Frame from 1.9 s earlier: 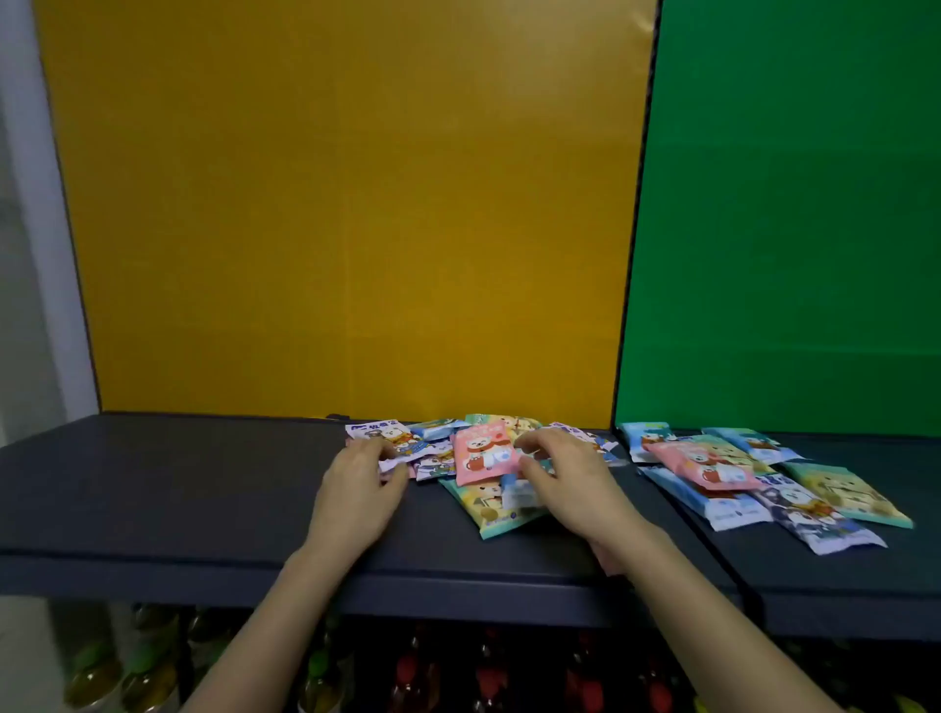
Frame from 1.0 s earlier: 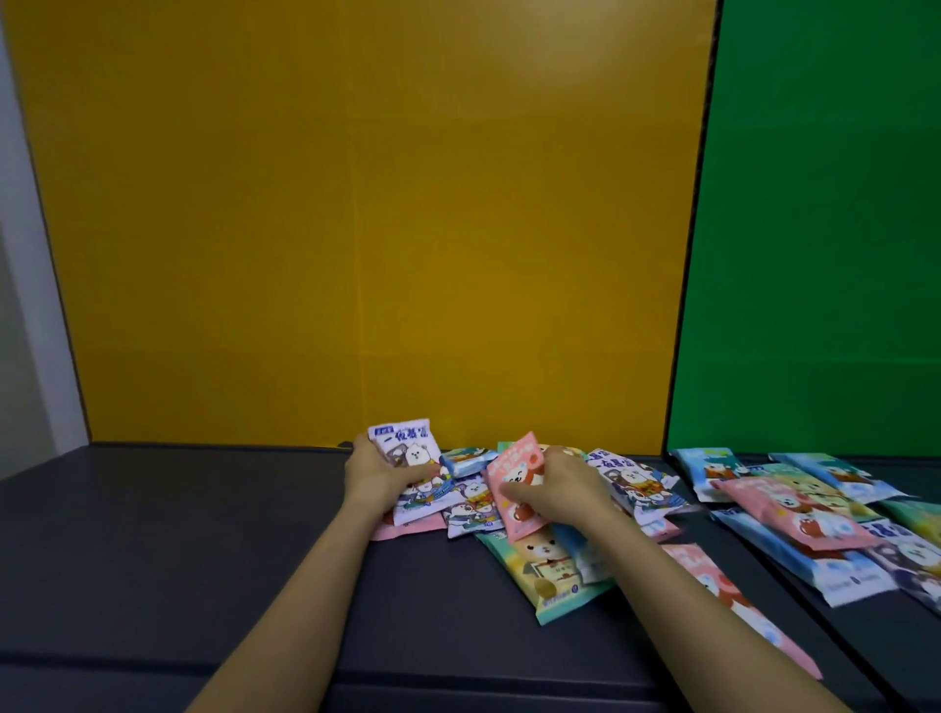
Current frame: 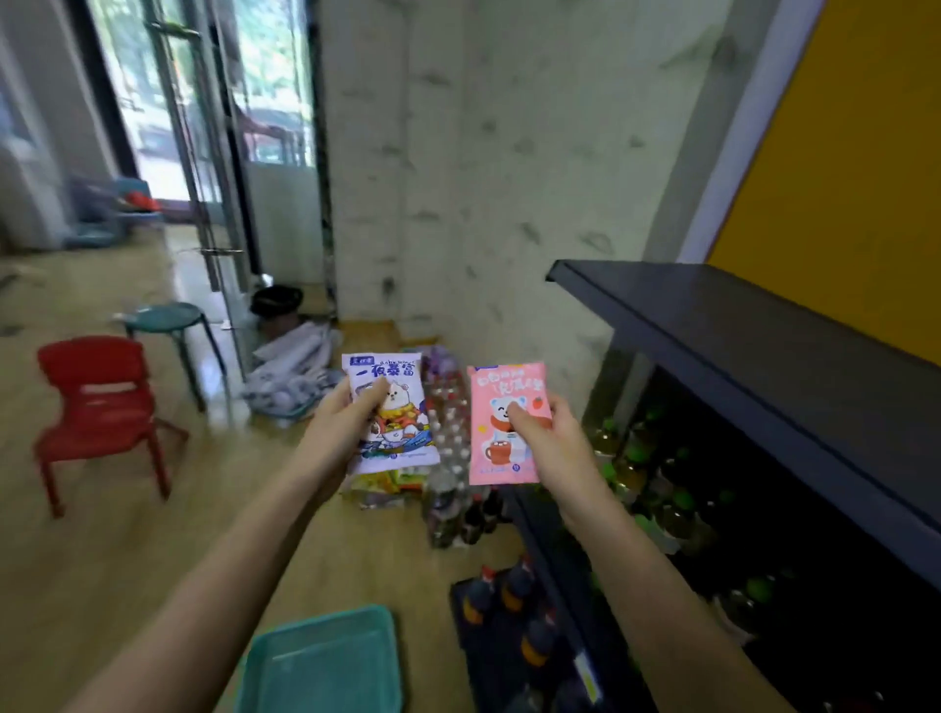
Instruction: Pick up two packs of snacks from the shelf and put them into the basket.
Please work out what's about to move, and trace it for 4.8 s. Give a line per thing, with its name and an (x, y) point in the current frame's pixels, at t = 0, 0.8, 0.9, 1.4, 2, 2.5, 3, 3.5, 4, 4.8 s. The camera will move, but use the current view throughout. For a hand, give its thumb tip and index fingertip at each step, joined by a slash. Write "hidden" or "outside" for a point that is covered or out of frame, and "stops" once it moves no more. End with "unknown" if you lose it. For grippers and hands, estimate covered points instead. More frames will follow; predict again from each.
purple and white snack pack: (390, 412) (198, 569) (208, 590) (261, 678) (286, 682) (281, 668) stops
pink bear snack pack: (509, 423) (287, 553) (287, 572) (305, 662) (317, 671) (311, 659) stops
left hand: (386, 381)/(400, 387) (196, 544)/(207, 555) (206, 567)/(213, 578) (258, 663)/(256, 673) (277, 667)/(279, 678) (269, 645)/(271, 645) (298, 444)/(299, 448) (410, 323)/(413, 327) (828, 483)/(820, 480) outside
right hand: (508, 402)/(517, 400) (300, 537)/(298, 541) (300, 556)/(296, 559) (314, 650)/(312, 656) (323, 662)/(329, 661) (328, 637)/(333, 626) (393, 453)/(398, 442) (570, 419)/(590, 401) outside outside

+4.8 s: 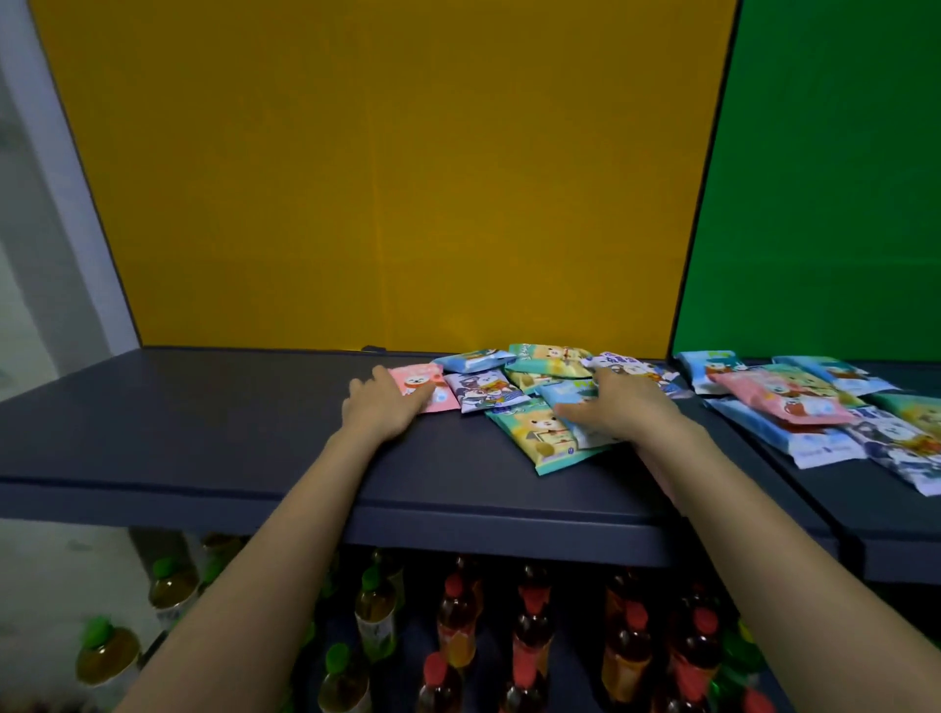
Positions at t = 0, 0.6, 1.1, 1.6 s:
pink bear snack pack: (423, 387) (396, 369) (77, 504) hidden
blue bear snack pack: (576, 410) (579, 399) (354, 409) outside
left hand: (431, 383)/(380, 372) (409, 380)/(404, 363) (67, 501)/(70, 479) unknown
right hand: (551, 405)/(592, 384) (548, 396)/(585, 386) (330, 400)/(342, 376) outside

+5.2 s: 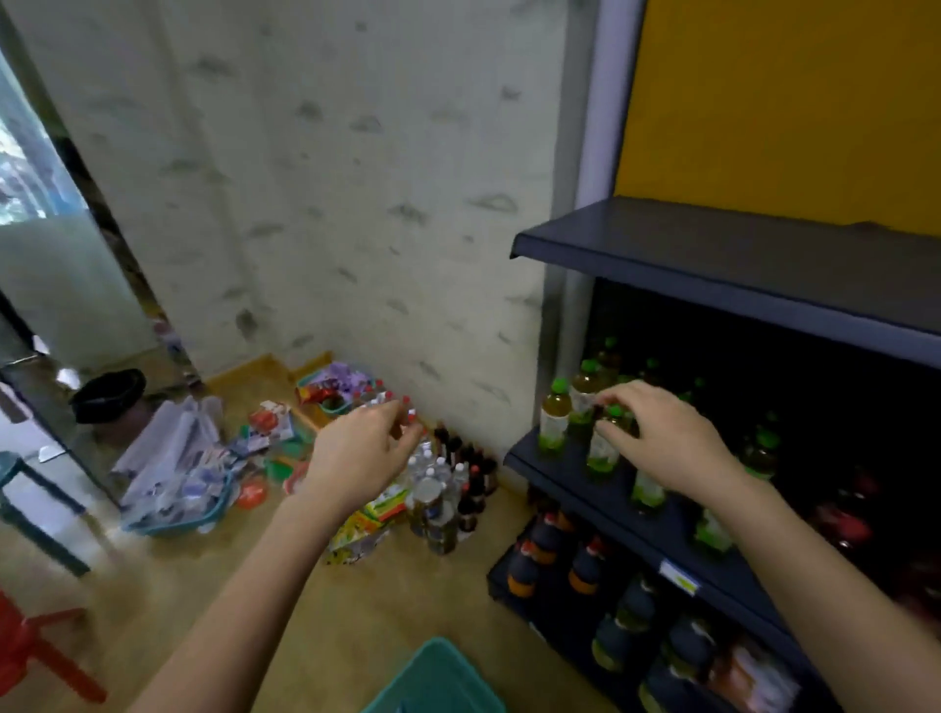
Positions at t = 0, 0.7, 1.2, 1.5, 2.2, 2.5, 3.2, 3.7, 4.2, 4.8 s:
green and yellow snack pack: hidden outside outside outside outside outside (906, 254) (452, 464) (343, 634) outside
blue bear snack pack: hidden outside outside outside outside outside (751, 265) (324, 562) outside outside
left hand: (425, 413)/(407, 416) outside outside outside outside outside (720, 267)/(708, 261) (310, 565)/(310, 553) outside outside
right hand: (594, 413)/(589, 392) outside outside outside outside outside (858, 232)/(847, 239) (436, 449)/(440, 444) (352, 629)/(346, 625) outside

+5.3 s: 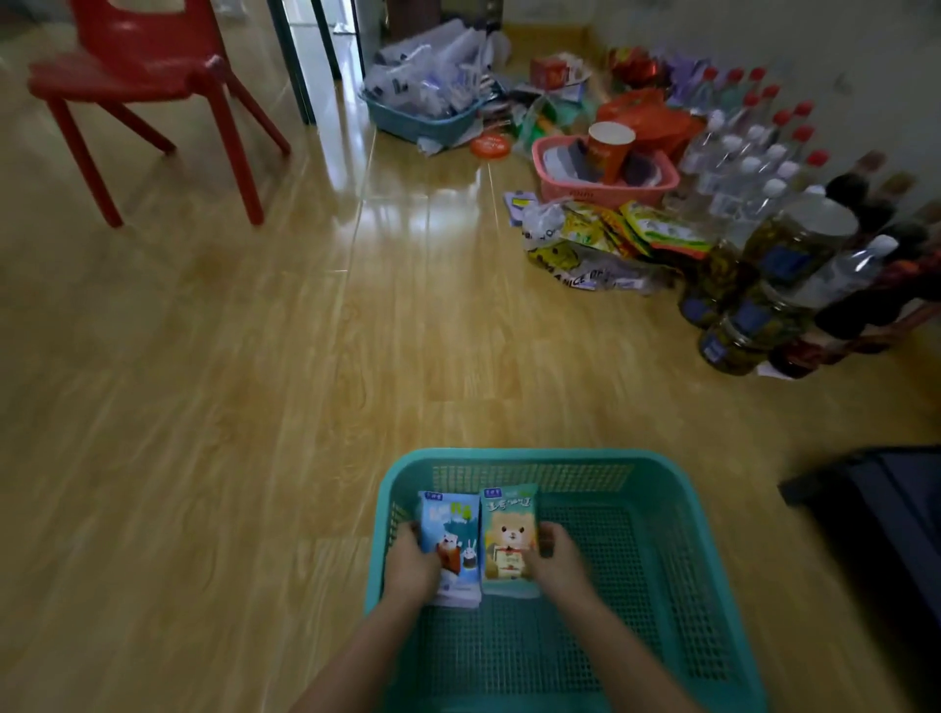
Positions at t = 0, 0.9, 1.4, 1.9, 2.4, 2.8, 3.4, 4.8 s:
green and yellow snack pack: (510, 540) (542, 533) stops
blue bear snack pack: (450, 545) (506, 491) stops

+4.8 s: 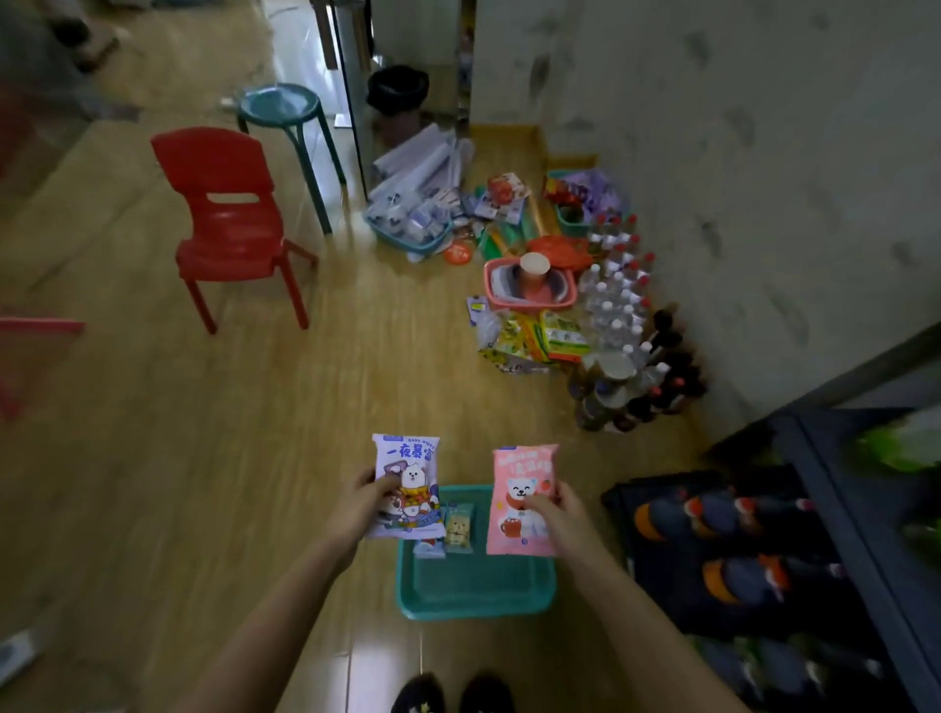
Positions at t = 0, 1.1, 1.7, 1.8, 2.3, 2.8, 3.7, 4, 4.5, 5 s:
pink bear snack pack: (523, 500) (460, 531) stops
purple and white snack pack: (407, 487) (432, 530) stops
left hand: (397, 479)/(406, 475) (425, 530)/(422, 522) (420, 483)/(420, 479) (421, 442)/(422, 439) (673, 88)/(639, 117) unknown
right hand: (515, 498)/(519, 484) (459, 531)/(470, 526) (501, 483)/(502, 467) (534, 444)/(531, 431) outside unknown

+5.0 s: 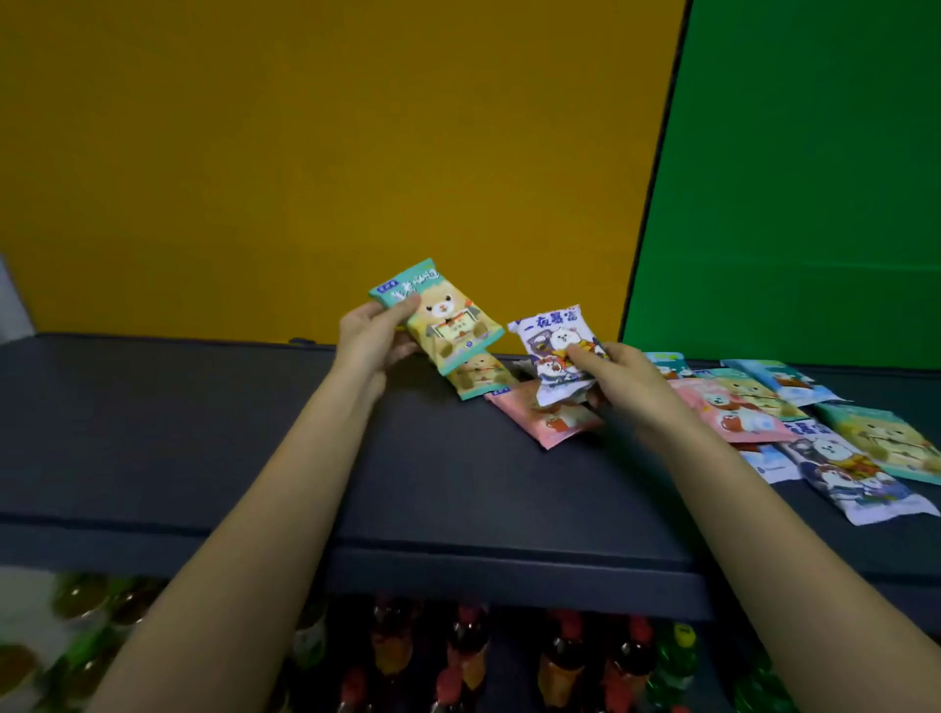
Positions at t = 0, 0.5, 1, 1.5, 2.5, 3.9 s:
green and yellow snack pack: (437, 316) outside hidden hidden outside hidden
purple and white snack pack: (560, 353) (16, 611) hidden outside outside hidden
left hand: (420, 296)/(414, 295) outside unknown
right hand: (561, 341)/(568, 363) (99, 537)/(103, 551) unknown

